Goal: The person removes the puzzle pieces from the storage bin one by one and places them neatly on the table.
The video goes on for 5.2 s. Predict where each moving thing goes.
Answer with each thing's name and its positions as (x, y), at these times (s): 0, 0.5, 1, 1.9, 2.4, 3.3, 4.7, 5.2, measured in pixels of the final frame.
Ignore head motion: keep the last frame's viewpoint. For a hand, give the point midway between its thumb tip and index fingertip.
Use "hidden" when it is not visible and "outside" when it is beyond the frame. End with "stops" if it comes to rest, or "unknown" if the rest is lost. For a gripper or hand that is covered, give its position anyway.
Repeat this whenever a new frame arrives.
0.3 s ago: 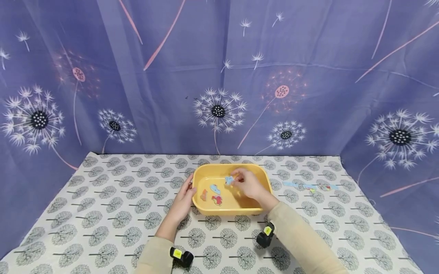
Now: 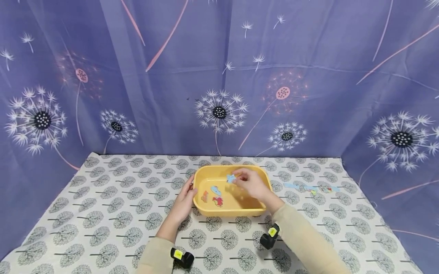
small light blue puzzle piece: (231, 179) (237, 178) (250, 178) (278, 183) (286, 190) (285, 191) (285, 194) (283, 195)
right hand: (235, 178) (242, 177) (253, 177) (281, 182) (290, 189) (290, 192) (293, 190) (291, 187)

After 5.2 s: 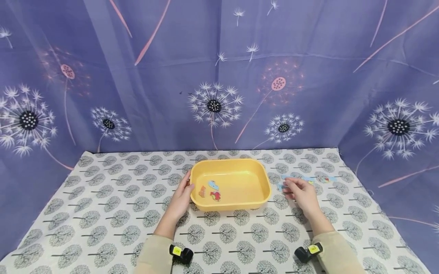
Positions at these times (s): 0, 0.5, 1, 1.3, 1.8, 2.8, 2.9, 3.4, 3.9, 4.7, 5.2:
right hand: (289, 179) (280, 174) (271, 169) (264, 168) (243, 173) (220, 184) (220, 185) (218, 195) (218, 197) (221, 193) (223, 185)

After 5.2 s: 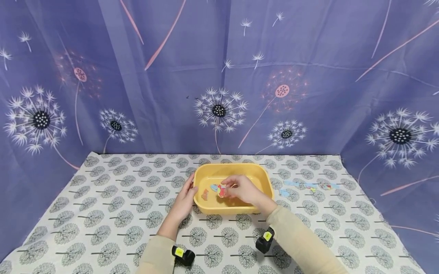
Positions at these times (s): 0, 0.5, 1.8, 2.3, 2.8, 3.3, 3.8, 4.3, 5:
red puzzle piece: (222, 191) (231, 186) (266, 183) (285, 185) (296, 190) stops
right hand: (226, 188) (233, 184) (271, 182) (288, 183) (302, 188) (305, 188) (305, 189) (310, 186) (312, 186)

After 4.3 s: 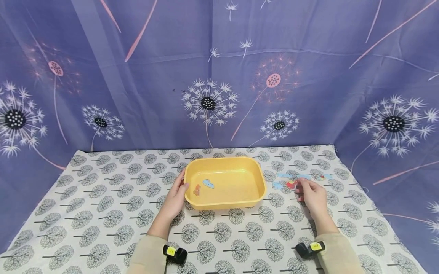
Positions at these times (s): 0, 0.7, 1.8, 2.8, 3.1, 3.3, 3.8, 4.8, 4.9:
right hand: (303, 178) (305, 179) (276, 171) (250, 165) (237, 167) (229, 171) (214, 176) (211, 183) (211, 183)

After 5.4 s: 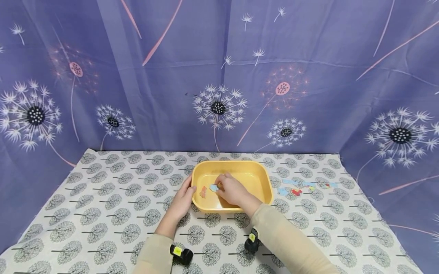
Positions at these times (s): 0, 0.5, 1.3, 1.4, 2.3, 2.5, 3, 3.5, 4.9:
elongated light blue puzzle piece: (214, 187) (216, 186) (225, 178) (227, 178) (245, 178) (250, 176) (264, 183) (279, 188) (312, 194)
right hand: (218, 189) (219, 186) (228, 178) (230, 177) (249, 176) (255, 175) (270, 177) (284, 181) (322, 185)

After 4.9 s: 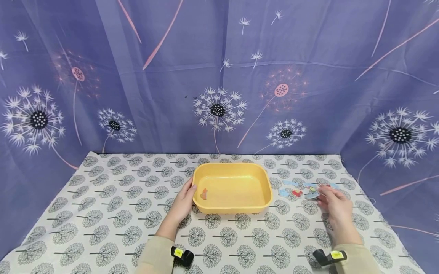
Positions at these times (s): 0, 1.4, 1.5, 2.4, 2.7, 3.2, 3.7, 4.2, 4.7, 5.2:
orange-brown puzzle piece: (204, 194) (204, 194) (204, 194) (204, 194) (204, 194) (204, 193) (208, 193) (222, 186) (244, 183) (268, 179)
right hand: (322, 186) (250, 172) (244, 173) (208, 186) (206, 191) (206, 193) (211, 189) (227, 183) (248, 176) (272, 173)

